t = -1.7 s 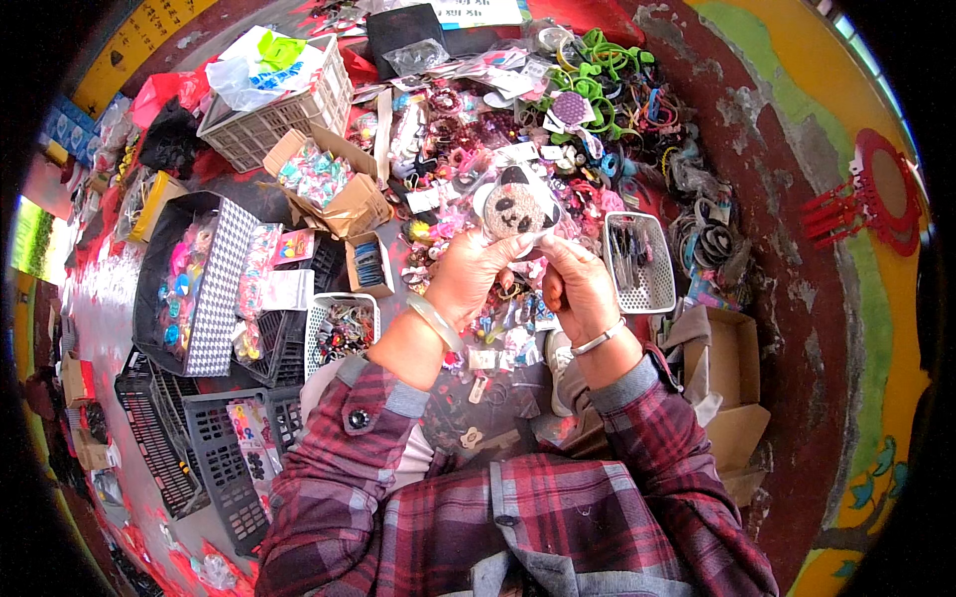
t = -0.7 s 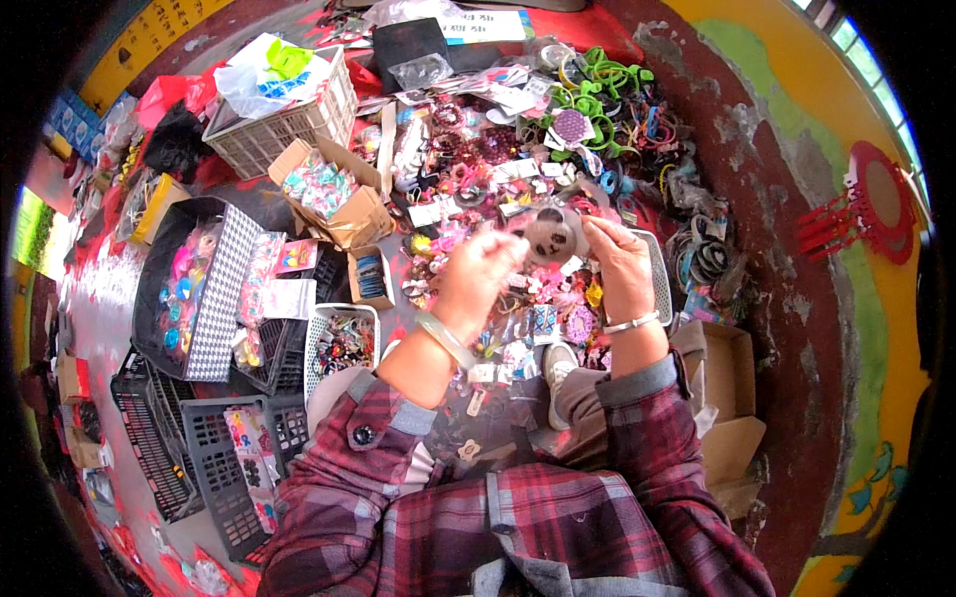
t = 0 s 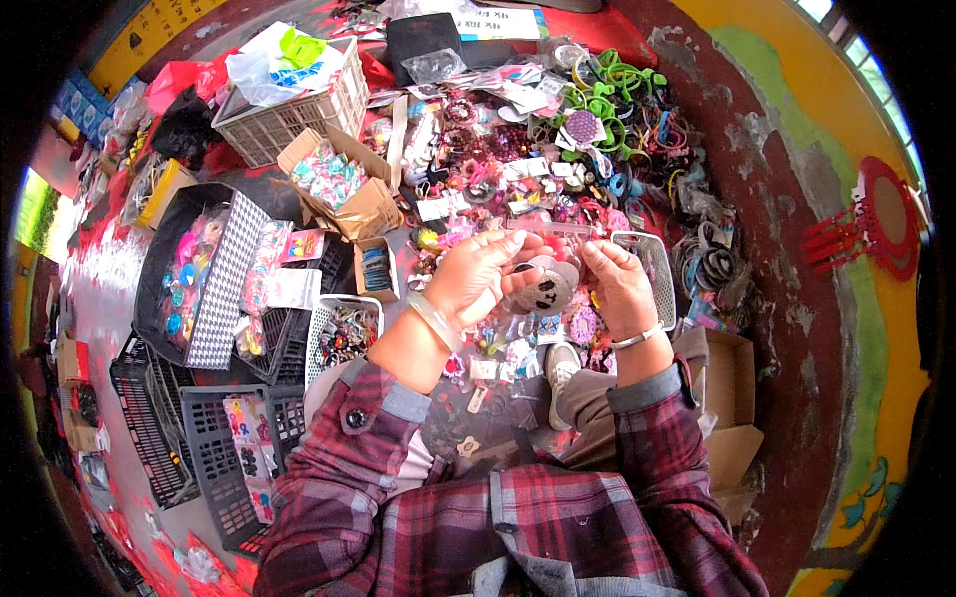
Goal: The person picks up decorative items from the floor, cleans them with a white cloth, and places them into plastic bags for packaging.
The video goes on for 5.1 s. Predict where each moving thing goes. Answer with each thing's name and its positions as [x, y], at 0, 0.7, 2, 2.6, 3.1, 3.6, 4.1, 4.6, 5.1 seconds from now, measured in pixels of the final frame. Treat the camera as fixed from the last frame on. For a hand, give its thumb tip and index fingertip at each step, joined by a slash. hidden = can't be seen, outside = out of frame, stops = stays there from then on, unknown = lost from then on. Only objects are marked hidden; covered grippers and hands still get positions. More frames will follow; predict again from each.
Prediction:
panda ornament in clear plastic bag: [545, 282] [541, 279] [494, 245] [522, 264] [540, 284] [540, 289] [544, 295] [537, 279] [548, 288]
left hand: [513, 234]/[535, 241] [541, 264]/[555, 260] [461, 210]/[476, 206] [490, 218]/[511, 222] [519, 241]/[538, 241] [524, 250]/[541, 241] [512, 242]/[531, 241] [530, 247]/[537, 236] [546, 280]/[552, 275]
right hand: [587, 250]/[577, 255] [555, 267]/[554, 255] [630, 264]/[626, 260] [591, 260]/[593, 259] [575, 263]/[563, 252] [581, 259]/[571, 247] [590, 259]/[579, 258] [596, 258]/[585, 242] [556, 277]/[561, 277]

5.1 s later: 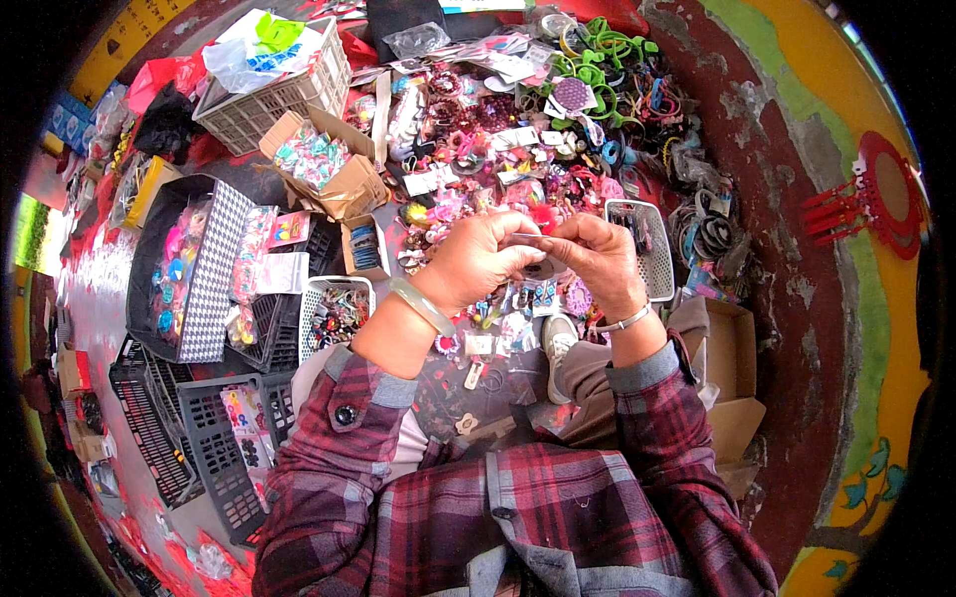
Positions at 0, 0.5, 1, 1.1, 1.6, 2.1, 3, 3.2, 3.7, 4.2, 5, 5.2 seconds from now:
panda ornament in clear plastic bag: [538, 258] [530, 260] [529, 260] [533, 259] [534, 277] [559, 282] [422, 214] [399, 224] [355, 239] [354, 234] [347, 224] [361, 225]
left hand: [535, 250]/[541, 244] [520, 222]/[530, 239] [511, 212]/[520, 237] [507, 205]/[519, 228] [534, 262]/[534, 257] [535, 260]/[535, 266] [355, 219]/[368, 214] [331, 235]/[339, 230] [297, 261]/[302, 247] [291, 264]/[293, 245] [296, 259]/[299, 242] [306, 258]/[308, 238]
right hand: [545, 246]/[551, 246] [562, 241]/[560, 240] [581, 228]/[574, 231] [584, 224]/[579, 231] [560, 246]/[559, 247] [582, 229]/[581, 235] [554, 229]/[494, 205] [514, 242]/[494, 243] [517, 237]/[510, 239] [453, 293]/[432, 263] [433, 292]/[428, 292] [412, 295]/[405, 291]

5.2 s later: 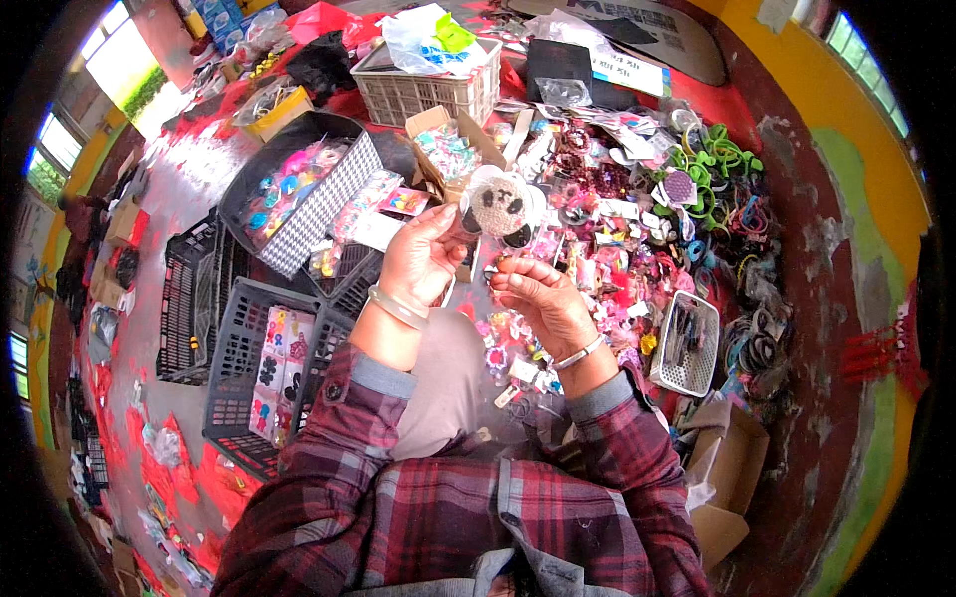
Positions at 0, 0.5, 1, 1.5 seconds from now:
panda ornament in clear plastic bag: [499, 209] [470, 196] [431, 198] [397, 199]
left hand: [448, 212]/[454, 200] [422, 209]/[428, 200] [385, 214]/[392, 207] [357, 217]/[364, 216]
right hand: [517, 276]/[511, 272] [528, 290]/[525, 292] [555, 373]/[539, 368] [517, 377]/[522, 373]

